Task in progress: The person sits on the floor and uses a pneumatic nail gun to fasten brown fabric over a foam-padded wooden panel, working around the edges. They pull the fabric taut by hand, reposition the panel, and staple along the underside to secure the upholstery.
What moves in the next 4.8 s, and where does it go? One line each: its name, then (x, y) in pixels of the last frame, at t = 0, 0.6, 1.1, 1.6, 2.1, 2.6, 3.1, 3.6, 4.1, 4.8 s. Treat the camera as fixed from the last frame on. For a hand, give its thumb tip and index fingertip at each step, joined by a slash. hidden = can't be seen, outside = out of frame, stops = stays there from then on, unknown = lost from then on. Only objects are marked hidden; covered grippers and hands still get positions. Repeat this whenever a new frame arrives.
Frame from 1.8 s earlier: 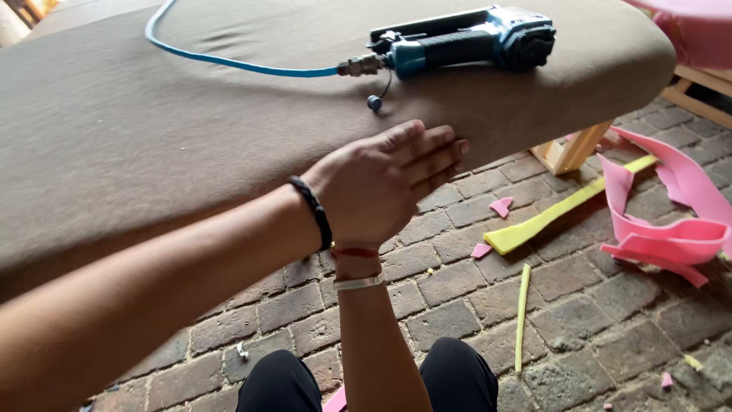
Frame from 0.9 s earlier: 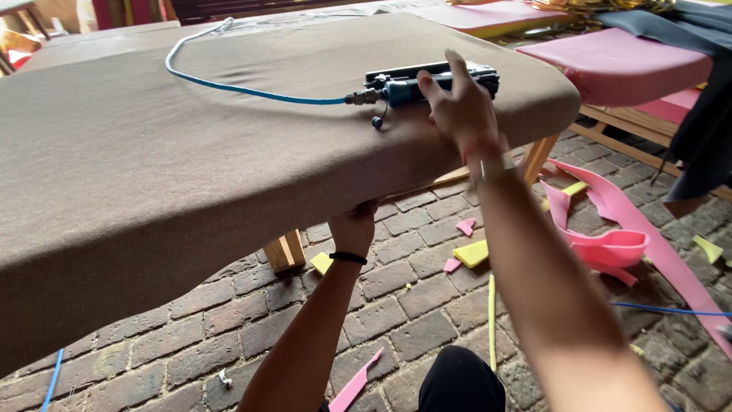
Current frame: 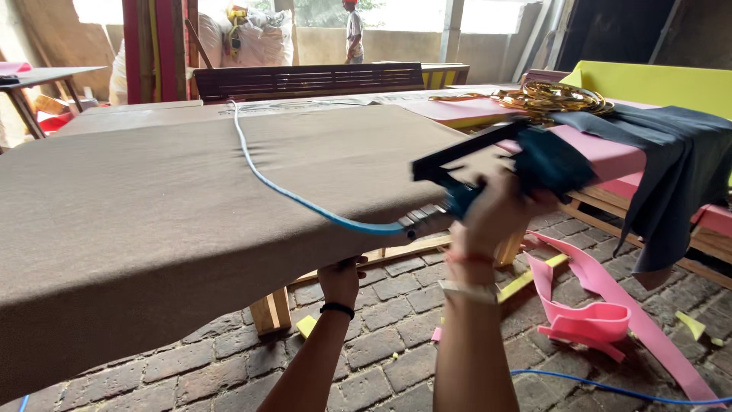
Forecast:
blue pneumatic staple gun with air hose: (509, 169) (389, 317) (345, 313) (416, 302) (409, 266) (411, 267) (417, 291) (403, 284) (375, 294) (384, 181)
left hand: (357, 246)/(359, 242) (346, 237)/(341, 233) (327, 241)/(322, 236) (358, 278)/(366, 269) (405, 217)/(410, 190) (406, 247)/(427, 206) (392, 218)/(426, 199) (402, 232)/(430, 196) (363, 222)/(390, 199) (149, 321)/(138, 280)
right hand: (506, 174)/(532, 184) (414, 306)/(393, 300) (356, 300)/(363, 322) (424, 294)/(422, 303) (406, 254)/(397, 250) (405, 255)/(396, 257) (436, 294)/(415, 278) (421, 281)/(411, 281) (394, 291)/(382, 284) (403, 184)/(392, 171)

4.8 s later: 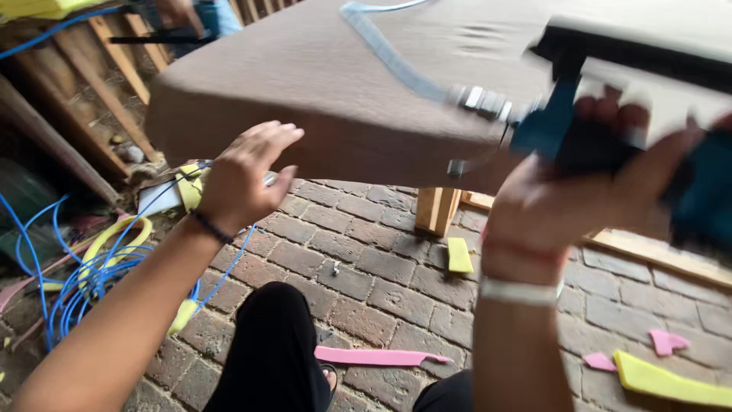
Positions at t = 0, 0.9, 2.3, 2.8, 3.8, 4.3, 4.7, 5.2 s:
blue pneumatic staple gun with air hose: (635, 137) (580, 146) (580, 146) (580, 146) (515, 391) (392, 294) (411, 314) (442, 341)
left hand: (294, 171)/(297, 133) (438, 201)/(509, 172) (481, 216)/(542, 211) (458, 238)/(522, 227) (443, 238)/(500, 233) (438, 221)/(491, 222) (427, 238)/(476, 216) (454, 294)/(458, 292)
right hand: (670, 156)/(673, 126) (574, 192)/(550, 205) (495, 217)/(514, 175) (561, 231)/(561, 228) outside (418, 309)/(397, 330) (434, 342)/(414, 360) (466, 378)/outside

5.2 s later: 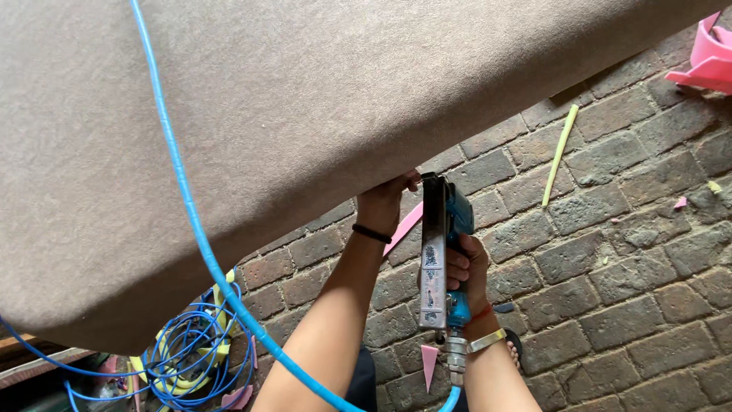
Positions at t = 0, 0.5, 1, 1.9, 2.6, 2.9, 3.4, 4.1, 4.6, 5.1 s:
blue pneumatic staple gun with air hose: (444, 252) (427, 234) (447, 239) (270, 91) (270, 91) (270, 91) (270, 91) (343, 79) (321, 286) (283, 280)
left hand: (406, 171)/(408, 168) (396, 154)/(386, 136) (392, 242)/(392, 237) (262, 235)/(264, 175) (298, 245)/(325, 202) (310, 243)/(347, 211) (282, 224)/(298, 190) (297, 219)/(311, 190) (270, 200)/(282, 171) (270, 201)/(280, 174)
right hand: (467, 234)/(470, 265) (445, 213)/(426, 215) (487, 234)/(462, 215) (343, 219)/(320, 194) (343, 228)/(337, 196) (343, 226)/(334, 191) (333, 201)/(336, 179) (428, 51)/(430, 78) (368, 263)/(350, 269) (325, 240)/(297, 247)

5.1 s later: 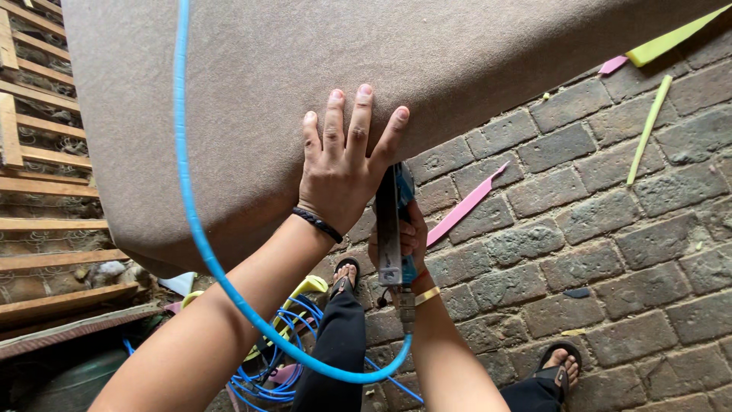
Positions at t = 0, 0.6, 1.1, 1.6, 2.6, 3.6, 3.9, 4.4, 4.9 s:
blue pneumatic staple gun with air hose: (395, 227) (493, 242) (476, 218) (473, 192) (428, 217) outside stops
left hand: (378, 142)/(402, 106) (443, 200)/(437, 165) (435, 137)/(440, 147) (428, 116)/(427, 104) (380, 171)/(387, 167) (213, 172)/(205, 113) (225, 206)/(216, 147) (227, 199)/(221, 141) (220, 250)/(229, 196)
right hand: (416, 200)/(389, 203) (515, 230)/(492, 237) (507, 203)/(495, 227) (499, 170)/(469, 171) (451, 188)/(425, 197) (362, 49)/(357, 74) (318, 216)/(321, 212) (251, 279)/(269, 257) (286, 286)/(290, 272)

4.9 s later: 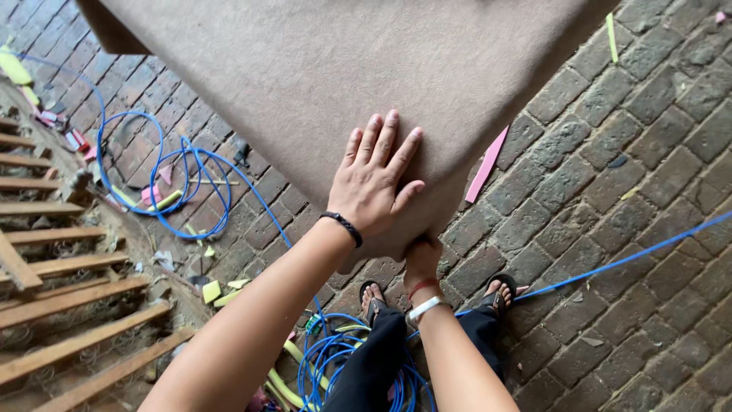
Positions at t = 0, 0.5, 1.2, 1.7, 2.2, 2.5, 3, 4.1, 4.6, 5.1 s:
blue pneumatic staple gun with air hose: outside outside outside outside outside outside outside (494, 179) (576, 121) outside
left hand: (419, 184)/(412, 129) (465, 169)/(460, 106) (509, 114)/(551, 89) (439, 225)/(445, 189) (446, 175)/(437, 168) (429, 161)/(414, 162) (441, 155)/(424, 153) (391, 142)/(380, 144) (437, 165)/(426, 165) (506, 111)/(492, 44)
right hand: (415, 242)/(412, 228) (488, 145)/(467, 137) (461, 157)/(452, 148) (462, 150)/(446, 147) (451, 142)/(443, 133) (504, 118)/(500, 114) outside (486, 168)/(485, 180) (562, 140)/(540, 145) outside

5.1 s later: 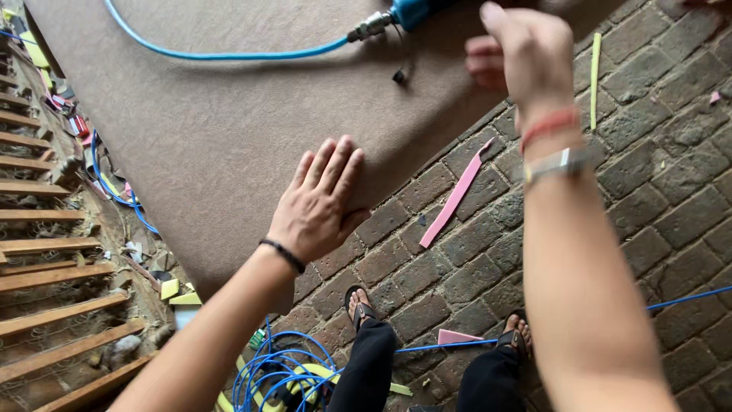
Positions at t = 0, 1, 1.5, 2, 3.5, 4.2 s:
blue pneumatic staple gun with air hose: (421, 9) (421, 9) (421, 9) (421, 9) (446, 204) (411, 209)
left hand: (372, 210)/(358, 148) (446, 174)/(472, 146) (369, 197)/(390, 150) (405, 174)/(440, 140) (388, 153)/(411, 116) (391, 149)/(413, 107)
right hand: (506, 28)/(488, 44) (410, 147)/(376, 125) (354, 149)/(355, 124) (380, 139)/(370, 122) (455, 193)/(453, 213) (411, 190)/(397, 200)

